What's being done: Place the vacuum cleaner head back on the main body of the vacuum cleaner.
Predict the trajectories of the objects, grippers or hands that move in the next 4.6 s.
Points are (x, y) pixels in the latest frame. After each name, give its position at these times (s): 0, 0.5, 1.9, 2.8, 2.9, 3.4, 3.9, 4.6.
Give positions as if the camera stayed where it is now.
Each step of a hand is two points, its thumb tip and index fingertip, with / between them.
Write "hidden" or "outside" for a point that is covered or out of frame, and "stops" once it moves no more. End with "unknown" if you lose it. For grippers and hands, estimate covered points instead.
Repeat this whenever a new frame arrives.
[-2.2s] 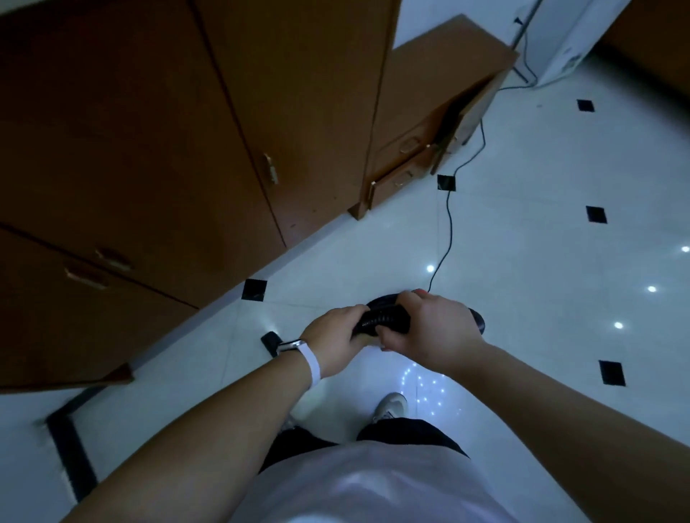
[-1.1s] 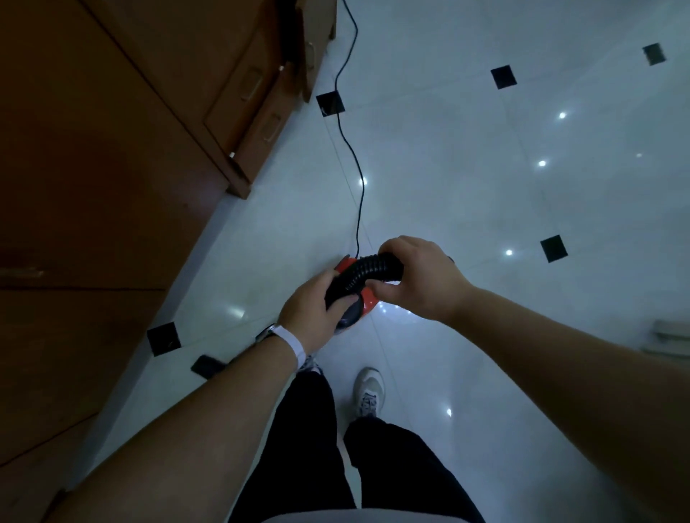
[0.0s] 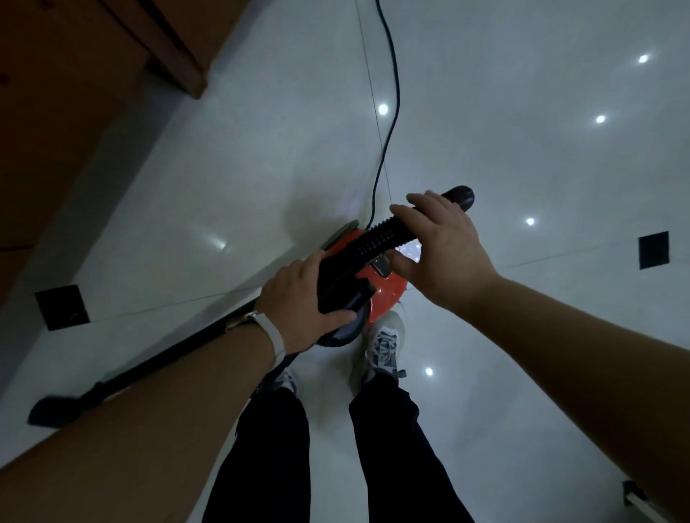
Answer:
red canister vacuum cleaner body: (362, 285) (359, 286) outside hidden hidden hidden hidden hidden
left hand: (353, 312)/(326, 258) (334, 305)/(311, 254) unknown
right hand: (390, 255)/(396, 212) (355, 304)/(371, 301) unknown

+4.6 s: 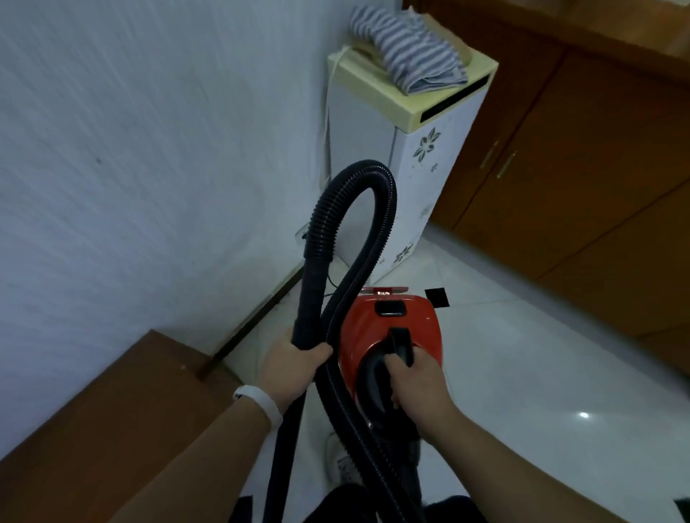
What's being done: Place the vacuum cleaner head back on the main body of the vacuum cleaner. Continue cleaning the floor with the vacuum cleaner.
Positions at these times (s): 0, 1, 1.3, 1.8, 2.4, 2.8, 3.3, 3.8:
red canister vacuum cleaner body: (390, 345) (363, 339) (358, 342) (358, 339) (362, 330) stops
black vacuum hose and wand with floor head: (310, 307) (320, 316) (316, 331) (307, 331) (331, 274) (395, 255) (478, 235) (519, 256)
left hand: (333, 345)/(327, 334) (336, 325)/(329, 327) (329, 341)/(322, 350) (321, 340)/(313, 350) (343, 295)/(333, 293) (414, 269)/(407, 275) (512, 232)/(497, 236) (552, 259)/(537, 262)
right hand: (390, 360)/(393, 371) (360, 332)/(361, 337) (355, 337)/(356, 342) (356, 336)/(360, 337) (309, 339)/(311, 318) (371, 310)/(372, 282) (450, 268)/(454, 253) (506, 299)/(504, 286)

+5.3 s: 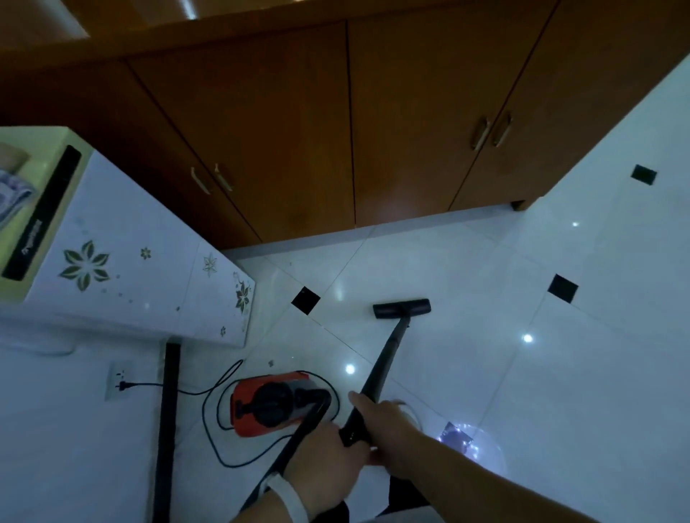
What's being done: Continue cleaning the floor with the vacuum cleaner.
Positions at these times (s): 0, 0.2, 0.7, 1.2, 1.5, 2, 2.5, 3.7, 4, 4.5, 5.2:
black vacuum hose and wand with floor head: (372, 388) (343, 403) (255, 437) (216, 413) (188, 426) (207, 423) (269, 340) (179, 437) (150, 471) (146, 431) (200, 316)
left hand: (363, 443)/(353, 464) (337, 464)/(326, 472) (227, 496)/(214, 497) (182, 453)/(186, 437) (151, 463)/(156, 448) (170, 464)/(181, 440) (256, 361)/(247, 360) (141, 489)/(148, 461) outside/(119, 498) (118, 477)/(121, 454) (177, 341)/(179, 334)
right hand: (347, 400)/(348, 421) (330, 416)/(332, 429) (260, 410)/(266, 422) (234, 431)/(231, 391) (203, 434)/(210, 416) (226, 425)/(229, 413) (281, 354)/(282, 338) (201, 438)/(205, 424) (174, 465)/(171, 459) (173, 433)/(167, 414) (221, 325)/(217, 314)

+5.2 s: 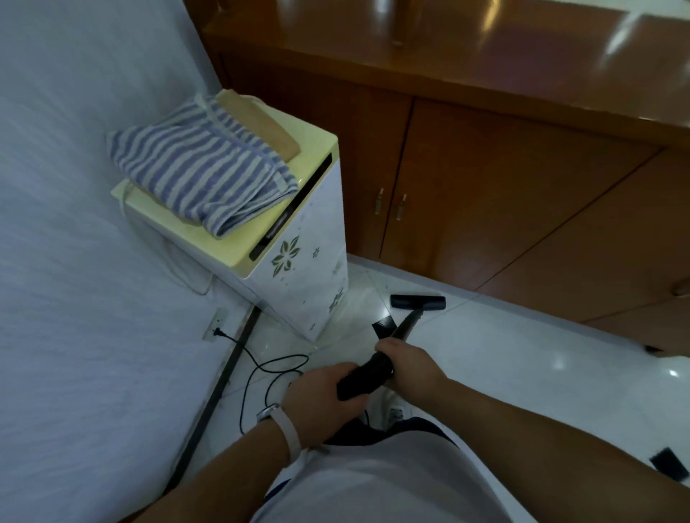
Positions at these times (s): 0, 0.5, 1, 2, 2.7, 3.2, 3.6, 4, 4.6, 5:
black vacuum hose and wand with floor head: (377, 366) (387, 344) (352, 380) outside (257, 516) (282, 500) (311, 456) (365, 397) (487, 382) (515, 418)
left hand: (368, 394)/(366, 383) (384, 367)/(378, 359) (343, 412)/(342, 389) outside outside outside/(257, 510) (293, 502)/(294, 461) (358, 426)/(353, 400) (486, 398)/(484, 384) (515, 434)/(502, 423)
right hand: (381, 376)/(381, 362) (390, 354)/(388, 339) (358, 389)/(359, 374) outside/(236, 504) (273, 516)/(272, 489) (293, 498)/(291, 464) (321, 454)/(317, 431) (365, 404)/(367, 384) (480, 386)/(483, 374) (507, 420)/(510, 409)

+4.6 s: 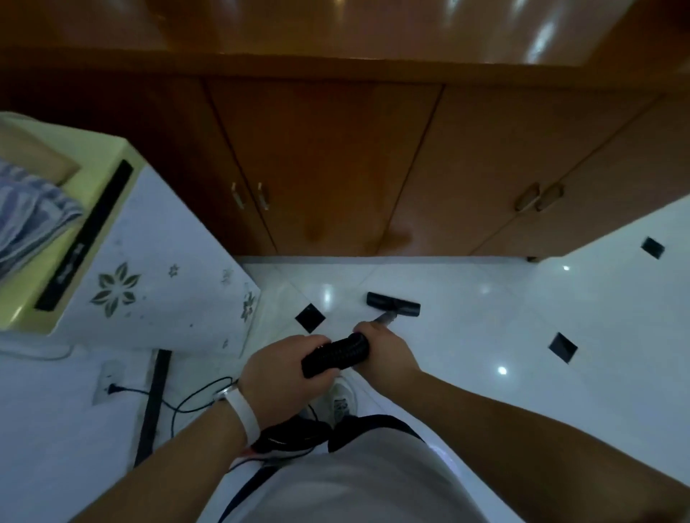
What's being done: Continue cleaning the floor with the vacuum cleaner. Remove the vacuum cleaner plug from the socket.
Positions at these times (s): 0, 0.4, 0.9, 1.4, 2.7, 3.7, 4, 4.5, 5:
black vacuum hose and wand with floor head: (349, 349) (382, 373) (208, 479) outside (191, 452) (199, 457) (184, 449) (165, 442) (166, 441)
left hand: (338, 369)/(336, 355) (372, 392)/(362, 386) outside/(171, 499) outside (175, 470)/(168, 470) (184, 482)/(178, 484) (158, 483)/(150, 486) (140, 469)/(134, 472) (138, 471)/(133, 474)
right hand: (353, 354)/(356, 340) (384, 376)/(387, 364) (232, 479)/(241, 463) outside/(134, 521) (226, 432)/(226, 424) (233, 428)/(225, 428) (175, 420)/(175, 413) (125, 399)/(132, 390) (128, 395)/(145, 396)

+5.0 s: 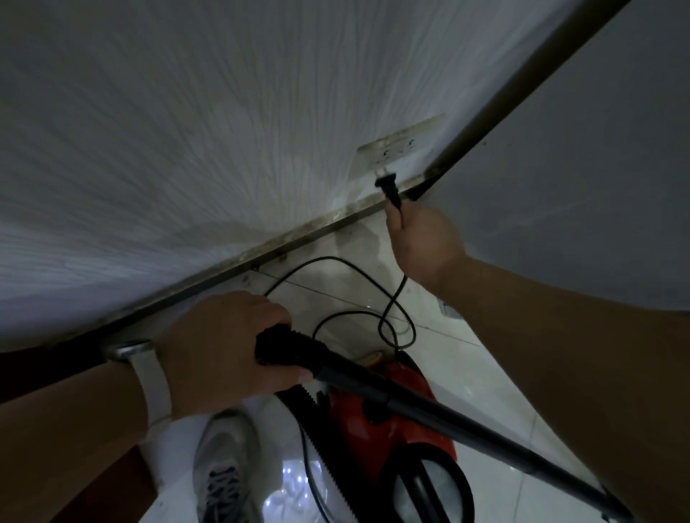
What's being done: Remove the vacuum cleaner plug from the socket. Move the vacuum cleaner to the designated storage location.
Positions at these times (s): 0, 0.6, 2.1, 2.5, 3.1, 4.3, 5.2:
red canister vacuum cleaner body: (397, 442) (397, 442) (397, 442) (405, 453) (433, 478) hidden hidden
black vacuum hose and wand with floor head: (410, 405) (438, 433) outside outside outside hidden hidden
black power plug with cord: (388, 188) (476, 299) outside (535, 515) (557, 498) hidden hidden
left hand: (310, 378)/(280, 349) (367, 429)/(349, 383) outside/(425, 515) outside/(397, 508) (403, 514)/(402, 486) unknown
right hand: (390, 204)/(396, 235) (466, 329)/(466, 371) outside outside outside unknown

